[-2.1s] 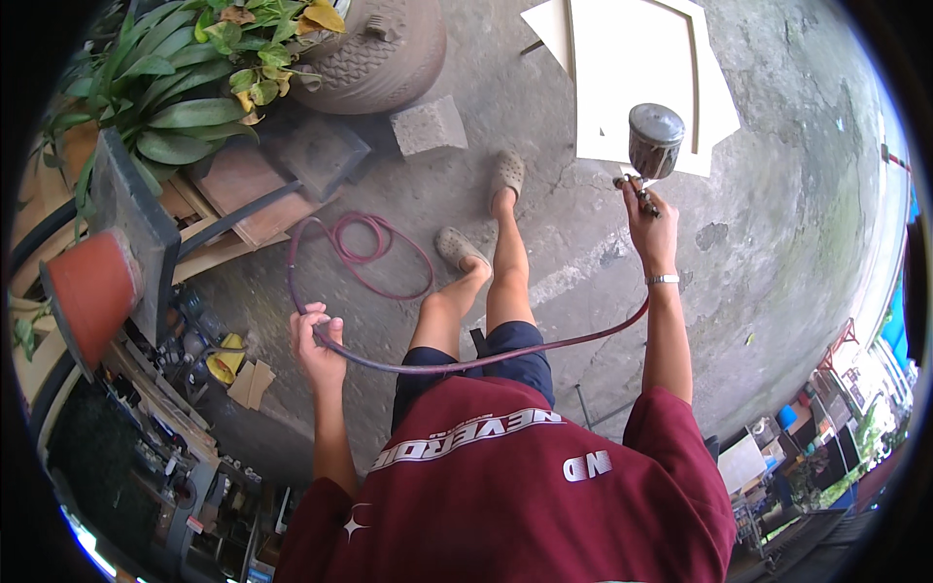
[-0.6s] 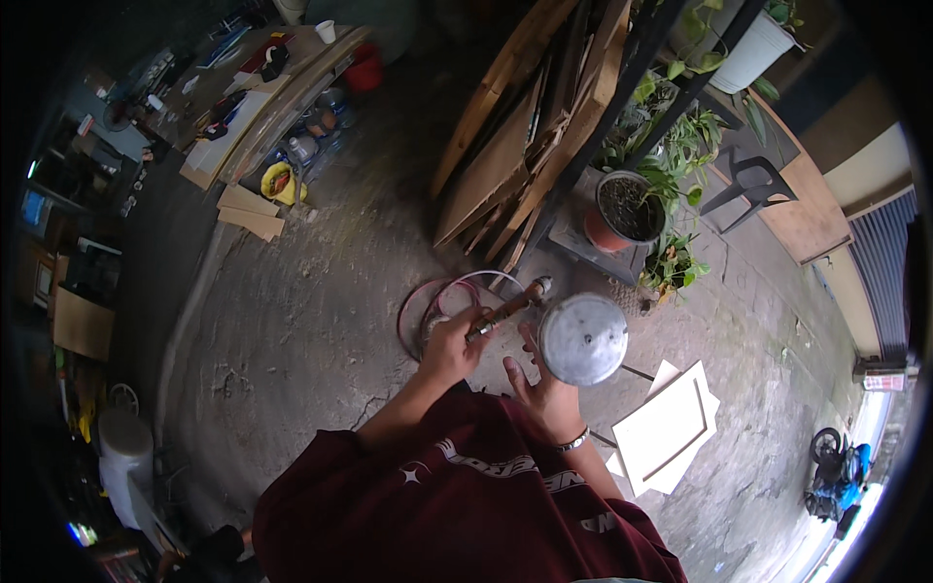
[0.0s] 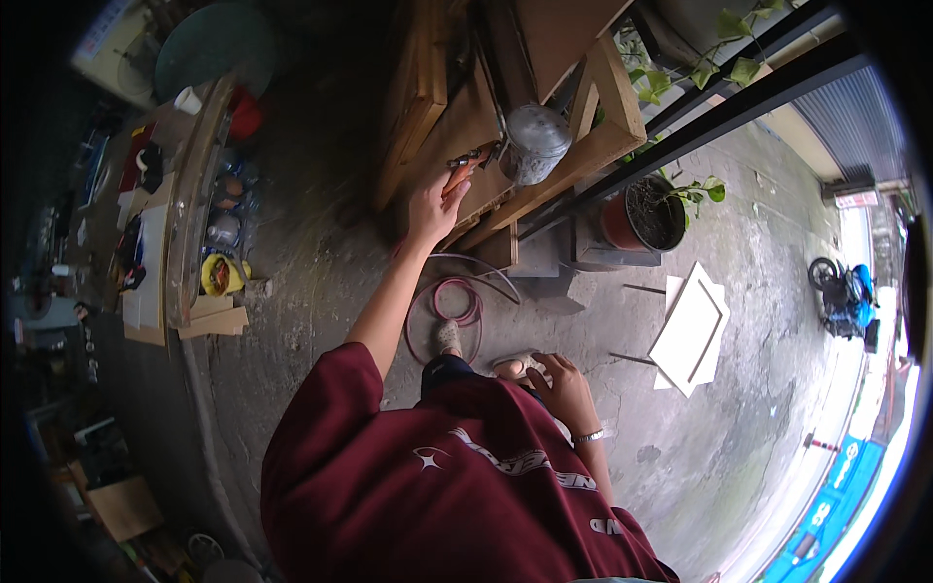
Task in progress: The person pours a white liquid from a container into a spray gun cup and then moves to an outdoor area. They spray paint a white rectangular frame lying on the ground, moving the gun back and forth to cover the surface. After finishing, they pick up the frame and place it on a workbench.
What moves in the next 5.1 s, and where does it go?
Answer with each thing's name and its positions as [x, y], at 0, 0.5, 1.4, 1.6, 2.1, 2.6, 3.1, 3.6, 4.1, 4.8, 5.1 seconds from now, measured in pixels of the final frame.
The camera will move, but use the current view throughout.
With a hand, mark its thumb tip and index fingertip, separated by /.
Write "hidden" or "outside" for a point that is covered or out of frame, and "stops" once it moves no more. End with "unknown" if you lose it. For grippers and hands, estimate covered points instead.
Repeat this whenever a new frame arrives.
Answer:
metal spray gun with cup: [518, 146] [532, 144] [529, 147] [527, 140] [516, 120] [520, 132] [512, 145] [528, 131] [530, 138] [528, 142] [516, 167]
left hand: [466, 182]/[462, 175] [488, 166]/[487, 158] [485, 163]/[480, 157] [482, 156]/[479, 150] [485, 146]/[479, 139] [484, 149]/[480, 141] [473, 161]/[471, 151] [484, 169]/[480, 162] [500, 172]/[494, 161] [492, 178]/[474, 162] [462, 216]/[448, 209]
right hand: [531, 372]/[537, 356] [527, 395]/[531, 385] [519, 391]/[523, 381] [522, 392]/[530, 382] [527, 397]/[531, 387] [529, 398]/[535, 388] [502, 350]/[512, 337] [509, 384]/[515, 373] [509, 389]/[517, 375] [516, 393]/[523, 383] [552, 418]/[556, 414]

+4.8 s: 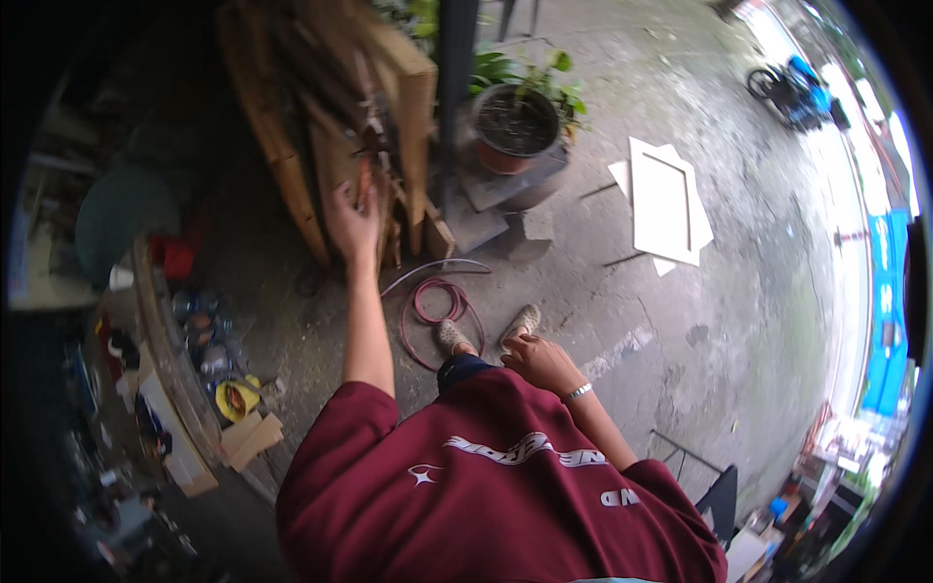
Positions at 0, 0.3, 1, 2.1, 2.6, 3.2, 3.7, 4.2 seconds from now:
metal spray gun with cup: [373, 138] [373, 158] stops
white rectangular frame: [663, 203] [663, 203] [663, 203] [656, 207] [658, 207] [658, 208] [668, 198] [688, 236]
left hand: [369, 188]/[347, 185] [357, 239]/[343, 241] [571, 256]/[564, 257] [620, 199]/[609, 213] [613, 190]/[613, 202] [611, 192]/[613, 200] [619, 212]/[616, 214] [645, 315]/[628, 283]
right hand: [506, 360]/[509, 346] [561, 360]/[565, 354] [715, 243]/[705, 250] [694, 218]/[685, 236] [698, 217]/[685, 227] [699, 216]/[684, 226] [710, 208]/[690, 216] [738, 212]/[709, 210]

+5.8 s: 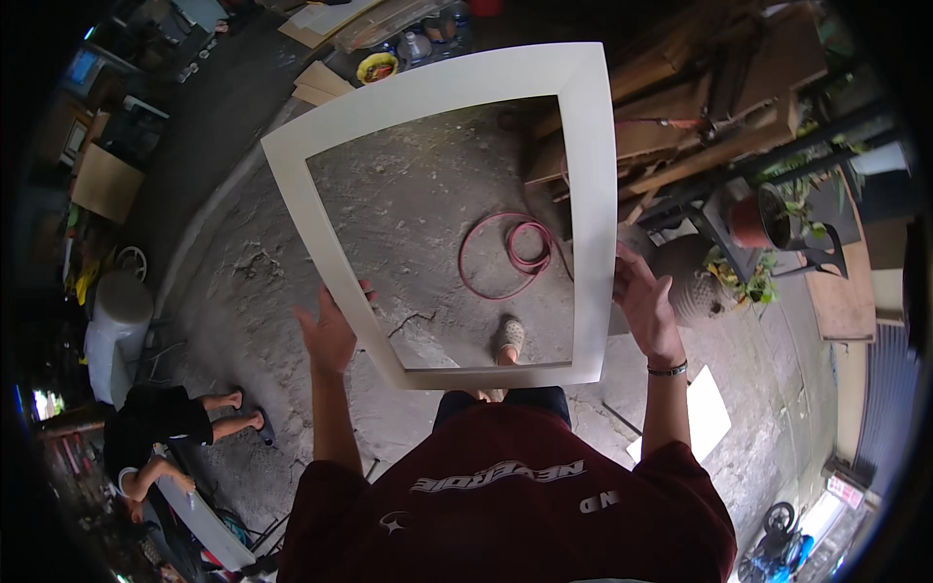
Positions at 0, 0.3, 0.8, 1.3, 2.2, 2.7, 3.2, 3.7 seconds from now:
white rectangular frame: [459, 226] [376, 174] [257, 128] [217, 101] [214, 31] outside outside outside
left hand: [289, 309]/[339, 273] [253, 274]/[298, 244] [192, 210]/[224, 187] [160, 160]/[187, 147] [176, 47]/[193, 46] outside outside outside
right hand: [674, 278]/[609, 245] [570, 155]/[517, 159] [347, 48]/[341, 72] [275, 35]/[274, 55] outside/[253, 11] outside/[268, 1] [249, 16]/[253, 14] [256, 4]/[259, 4]

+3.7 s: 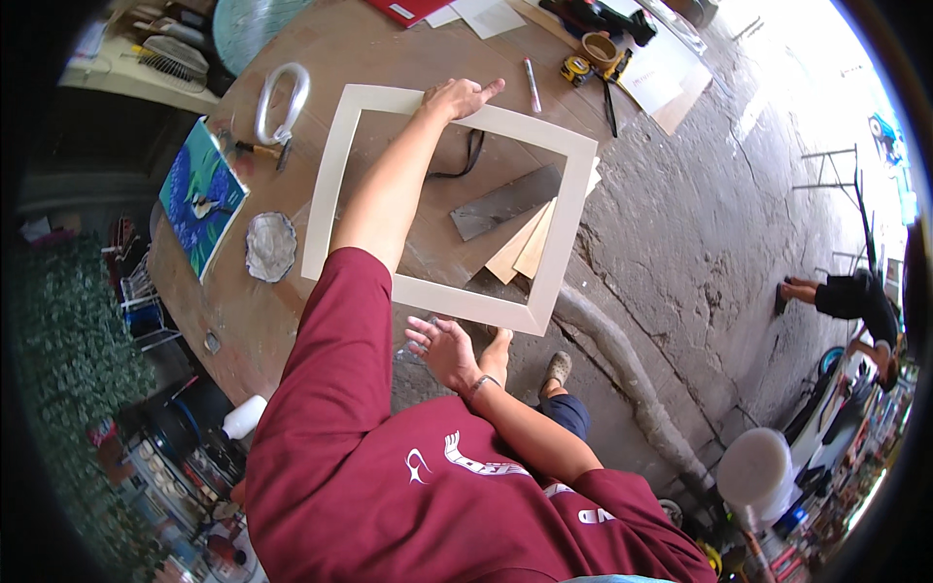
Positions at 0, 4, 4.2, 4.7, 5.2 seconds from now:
white rectangular frame: [452, 204] [417, 75] [417, 75] hidden hidden
right hand: [438, 322]/[430, 318] outside outside outside outside

